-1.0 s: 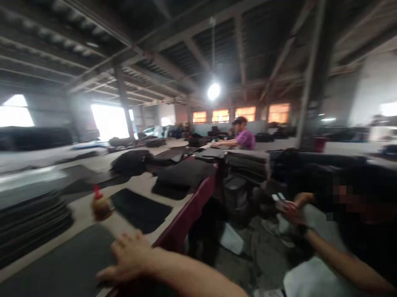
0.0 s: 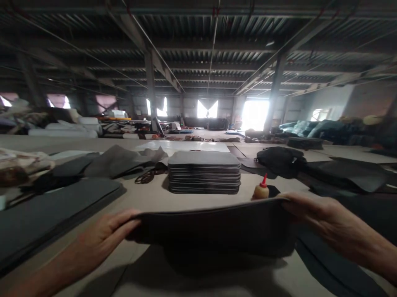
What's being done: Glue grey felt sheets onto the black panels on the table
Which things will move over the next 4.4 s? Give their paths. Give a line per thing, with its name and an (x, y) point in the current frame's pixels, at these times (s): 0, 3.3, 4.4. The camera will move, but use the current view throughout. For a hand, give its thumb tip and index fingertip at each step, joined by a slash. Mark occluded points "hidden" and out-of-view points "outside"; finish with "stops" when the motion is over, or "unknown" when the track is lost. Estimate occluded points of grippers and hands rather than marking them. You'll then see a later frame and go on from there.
grey felt-covered panel: (211, 231) (206, 158) (206, 158)
black rounded panel: (369, 206) outside (263, 257)
right hand: (283, 207)/(275, 205) outside outside

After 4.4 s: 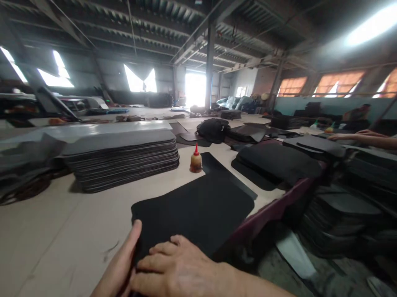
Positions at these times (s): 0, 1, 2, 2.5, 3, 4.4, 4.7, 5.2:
black rounded panel: (192, 214) (151, 230) (163, 220) (165, 219) (166, 219) (147, 223) (152, 221) (165, 221)
glue bottle with red nozzle: (196, 162) (196, 162) (196, 162) (196, 162) (196, 162) (195, 160) (189, 159) (139, 214)
right hand: (146, 294)/(148, 277) (207, 210)/(205, 203) (209, 206)/(207, 199) (212, 209)/(207, 202) (211, 208)/(207, 203) (190, 167)/(198, 163) (184, 167)/(191, 160) (143, 227)/(145, 205)

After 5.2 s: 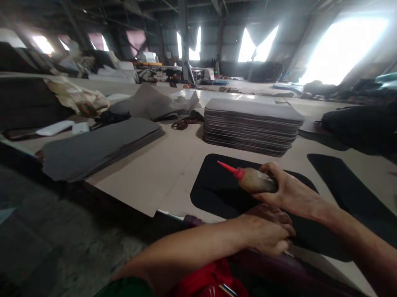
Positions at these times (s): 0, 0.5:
glue bottle with red nozzle: (254, 180) (239, 186)
left hand: (291, 243)/(294, 239) (291, 243)/(295, 229)
right hand: (256, 193)/(259, 175) (240, 194)/(244, 175)

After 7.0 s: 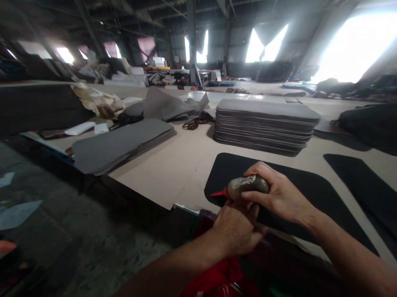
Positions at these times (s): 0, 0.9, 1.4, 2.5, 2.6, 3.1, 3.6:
black rounded panel: (276, 198) (271, 198) (269, 193) (269, 188) (269, 188) (284, 192) (283, 192)
glue bottle with red nozzle: (245, 188) (238, 177) (239, 157) (245, 146) (251, 147) (312, 158) (304, 153)
left hand: (268, 231)/(262, 200) (269, 227)/(258, 209) (268, 228)/(260, 209) (267, 228)/(261, 208) (267, 228)/(261, 209) (263, 223)/(261, 208) (263, 224)/(261, 208)
right hand: (245, 191)/(246, 181) (239, 180)/(239, 169) (238, 160)/(240, 152) (243, 149)/(246, 142) (249, 149)/(253, 141) (308, 159)/(314, 151) (302, 156)/(310, 149)

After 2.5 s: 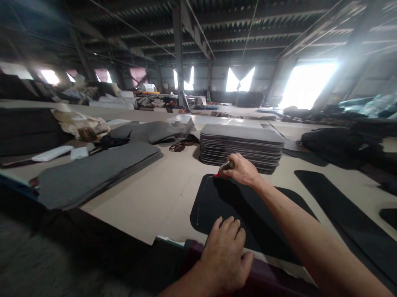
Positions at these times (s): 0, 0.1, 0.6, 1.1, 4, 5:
black rounded panel: (248, 210) (248, 210) (257, 213) stops
glue bottle with red nozzle: (227, 168) (232, 168) (283, 177) (276, 173) hidden (292, 231)
left hand: (254, 254)/(247, 231) (254, 254)/(247, 232) (250, 249)/(246, 231) (250, 250)/(247, 231) (248, 246)/(246, 231) (197, 208)/(200, 205)
right hand: (226, 171)/(228, 164) (231, 171)/(233, 163) (280, 178)/(284, 171) (275, 176)/(280, 170) unknown

